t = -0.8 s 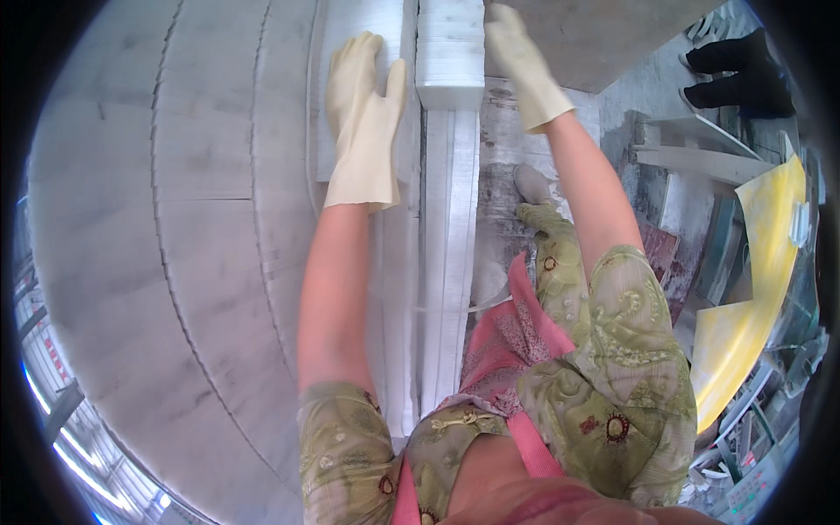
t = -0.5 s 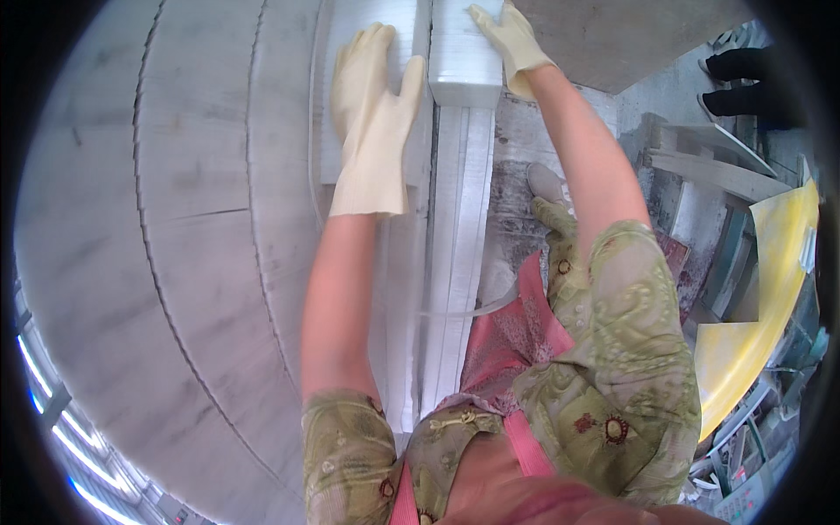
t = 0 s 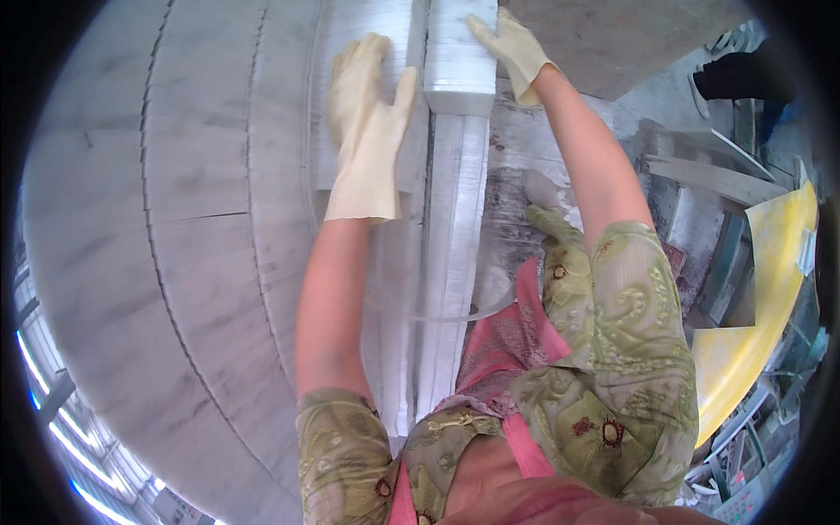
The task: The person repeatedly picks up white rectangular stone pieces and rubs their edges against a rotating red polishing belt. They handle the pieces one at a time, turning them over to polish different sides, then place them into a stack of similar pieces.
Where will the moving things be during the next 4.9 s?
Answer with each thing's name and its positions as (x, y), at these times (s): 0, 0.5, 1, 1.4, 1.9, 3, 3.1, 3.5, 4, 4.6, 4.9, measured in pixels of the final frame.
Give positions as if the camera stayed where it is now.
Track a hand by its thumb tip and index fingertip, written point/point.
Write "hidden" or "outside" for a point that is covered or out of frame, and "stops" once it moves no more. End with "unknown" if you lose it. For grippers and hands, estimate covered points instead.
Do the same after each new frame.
left hand: (411, 70)/(385, 44) (401, 66)/(378, 40) (401, 60)/(380, 36) (394, 57)/(377, 34) (417, 260)/(419, 239) (446, 381)/(439, 368) (445, 382)/(439, 368) (440, 386)/(430, 368) (547, 432)/(534, 432) (658, 472)/(661, 463) (683, 467)/(688, 457)
right hand: (476, 22)/(493, 8) (438, 25)/outside (443, 48)/(456, 16) (442, 46)/(452, 18) (473, 138)/(474, 97) (630, 367)/(639, 360) (622, 376)/(630, 373) (599, 418)/(602, 410) (580, 448)/(581, 446) (641, 468)/(638, 461) (674, 460)/(678, 464)

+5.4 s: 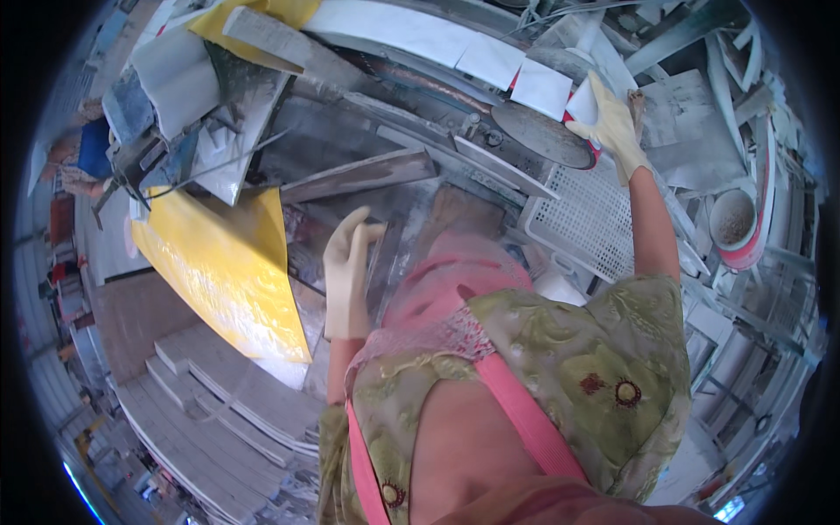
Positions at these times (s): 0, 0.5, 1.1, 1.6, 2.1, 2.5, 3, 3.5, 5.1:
white rectangular stone piece: (584, 102) (553, 80) (269, 322) (253, 334) (256, 334) (259, 338) (261, 330) (264, 331) (257, 345)
white rectangular stone piece: (541, 87) (541, 87) (541, 87) (541, 87) (508, 69) (473, 56) (480, 38) (259, 297) (259, 334)
left hand: (363, 225)/(365, 212) (372, 216)/(372, 200) (279, 312)/(278, 295) (256, 327)/(258, 324) (248, 331)/(249, 332) (249, 332)/(250, 334) (256, 325)/(260, 327) (251, 323)/(266, 320) (240, 346)/(247, 342)
right hand: (569, 128)/(587, 72) (555, 97)/(541, 45) (302, 319)/(244, 299) (494, 115)/(485, 90) (509, 92)/(501, 56) (486, 74)/(469, 49) (484, 51)/(469, 27) (260, 278)/(264, 275) (474, 55)/(458, 25)

